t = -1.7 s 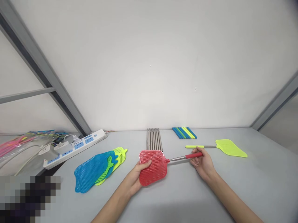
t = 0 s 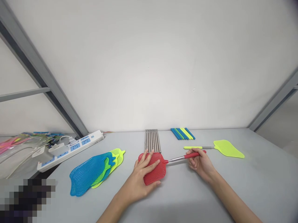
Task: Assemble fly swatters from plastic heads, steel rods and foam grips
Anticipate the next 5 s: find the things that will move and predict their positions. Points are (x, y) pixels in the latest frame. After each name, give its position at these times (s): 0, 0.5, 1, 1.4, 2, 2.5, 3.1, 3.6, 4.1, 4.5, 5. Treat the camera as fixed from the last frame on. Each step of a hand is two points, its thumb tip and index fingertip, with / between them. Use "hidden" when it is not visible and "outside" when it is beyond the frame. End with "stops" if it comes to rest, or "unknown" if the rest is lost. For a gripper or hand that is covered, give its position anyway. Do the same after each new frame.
red fly swatter: (164, 162) (169, 159) (171, 154) (171, 154) (170, 156) stops
left hand: (160, 183)/(161, 161) (157, 177)/(156, 154) (149, 163)/(146, 147) (145, 158)/(144, 149) (147, 160)/(148, 155) (146, 158)/(148, 152) (148, 160)/(152, 154) (148, 162)/(152, 157) (149, 163)/(152, 159) (146, 159)/(150, 156) (147, 158)/(148, 165)
right hand: (194, 149)/(189, 154) (198, 147)/(194, 151) (202, 146)/(198, 150) (202, 145)/(198, 150) (203, 145)/(199, 151) (202, 146)/(198, 150) (202, 146)/(197, 151) (201, 146)/(197, 151) (200, 147)/(196, 151) stops

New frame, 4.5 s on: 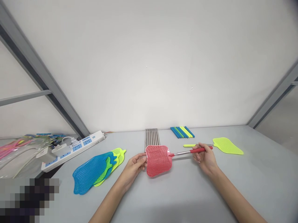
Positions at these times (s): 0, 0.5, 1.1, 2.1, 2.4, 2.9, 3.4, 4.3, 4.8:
left hand: (147, 157)/(150, 155) (147, 157)/(149, 163) (145, 156)/(145, 165) (143, 155)/(146, 157) (143, 157)/(147, 157) (144, 158)/(146, 160) (144, 157)/(143, 160) (143, 157)/(145, 161) (144, 157)/(145, 162)

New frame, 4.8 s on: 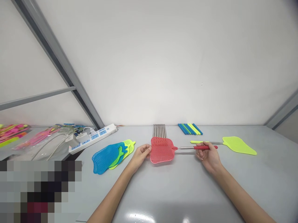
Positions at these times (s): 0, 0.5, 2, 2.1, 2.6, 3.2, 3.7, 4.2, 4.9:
red fly swatter: (174, 148) (175, 148) (176, 147) (177, 146) (190, 143) (240, 148) (228, 148) (224, 147) (224, 143)
left hand: (152, 148)/(153, 152) (153, 148)/(155, 152) (155, 149)/(156, 154) (155, 149)/(156, 153) (153, 149)/(155, 154) (155, 150)/(157, 157) (155, 150)/(156, 158) (154, 152)/(157, 155) (154, 151)/(158, 154)
right hand: (204, 142)/(200, 145) (205, 141)/(200, 145) (206, 139)/(201, 140) (204, 139)/(201, 138) (217, 133)/(213, 133) (215, 147)/(217, 146) (209, 144)/(206, 143) (213, 150)/(209, 147) (215, 143)/(211, 143)

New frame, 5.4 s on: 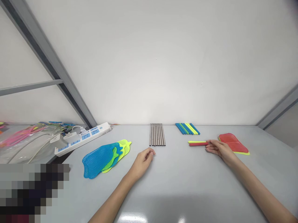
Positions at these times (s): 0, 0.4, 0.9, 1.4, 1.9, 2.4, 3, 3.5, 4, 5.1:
blue plastic swatter head: (98, 159) (98, 159) (98, 159) (98, 159) (98, 161) (109, 156) (125, 152) (139, 136) (138, 135) (147, 141)
steel rod: (164, 134) (164, 134) (164, 134) (164, 134) (164, 134) (164, 134) (164, 134) (164, 136) (166, 135) (173, 134)
left hand: (152, 153)/(156, 156) (153, 153)/(156, 156) (153, 153)/(156, 156) (151, 153)/(153, 155) (118, 159)/(113, 149) (124, 163)/(124, 151) (129, 158)/(136, 142) (143, 146)/(146, 131) (140, 146)/(144, 132) (145, 147)/(150, 139)
right hand: (210, 141)/(207, 141) (211, 141)/(206, 140) (212, 142)/(207, 140) (200, 151)/(195, 152) (192, 150)/(188, 153) (183, 147)/(181, 150) (166, 142)/(170, 144) (166, 143)/(167, 141) (168, 142)/(169, 138) (180, 136)/(179, 139)

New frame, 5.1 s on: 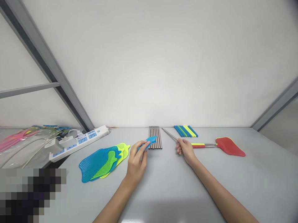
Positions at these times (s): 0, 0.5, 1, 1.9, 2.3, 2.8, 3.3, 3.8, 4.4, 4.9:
blue plastic swatter head: (147, 144) (149, 147) (146, 150) (151, 171) (155, 180) (157, 183) (157, 183) (158, 184) (158, 192) (154, 194)
steel rod: (172, 137) (174, 137) (179, 144) (179, 143) (180, 143) (174, 150) (175, 150) (176, 151) (179, 155) (176, 157)
left hand: (145, 151)/(150, 142) (148, 152)/(151, 147) (145, 151)/(141, 146) (149, 150)/(147, 155) (162, 159)/(158, 162) (163, 165)/(162, 163) (163, 164)/(164, 165) (164, 165)/(166, 166) (167, 173)/(168, 174) (166, 173)/(167, 177)
right hand: (179, 138)/(178, 142) (189, 139)/(186, 140) (189, 139)/(187, 140) (190, 139)/(188, 140) (190, 138)/(188, 140) (187, 140)/(185, 142) (189, 139)/(187, 142) (190, 139)/(188, 142) (190, 138)/(187, 142) (186, 141)/(184, 144)

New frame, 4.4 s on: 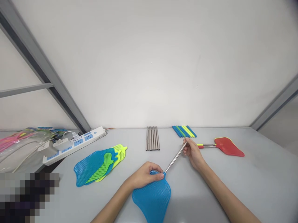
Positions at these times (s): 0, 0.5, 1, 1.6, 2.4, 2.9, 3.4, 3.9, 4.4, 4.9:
blue plastic swatter head: (153, 198) (150, 199) (151, 175) (150, 163) (154, 169) (154, 171) (154, 174) (152, 171) (147, 155) (134, 153)
steel rod: (176, 157) (173, 159) (178, 150) (179, 147) (185, 155) (185, 158) (185, 161) (183, 158) (179, 150) (170, 152)
left hand: (164, 176)/(165, 177) (162, 176)/(164, 180) (145, 149)/(157, 153) (146, 151)/(152, 146) (153, 157)/(158, 157) (153, 159)/(156, 158) (155, 160)/(158, 162) (153, 159)/(158, 160) (139, 149)/(148, 148) (152, 157)/(151, 144)
right hand: (187, 140)/(185, 143) (184, 142)/(181, 145) (188, 140)/(186, 143) (194, 138)/(191, 140) (197, 142)/(198, 151) (197, 145)/(198, 154) (197, 147)/(197, 157) (195, 146)/(196, 155) (190, 143)/(189, 147) (181, 147)/(179, 150)

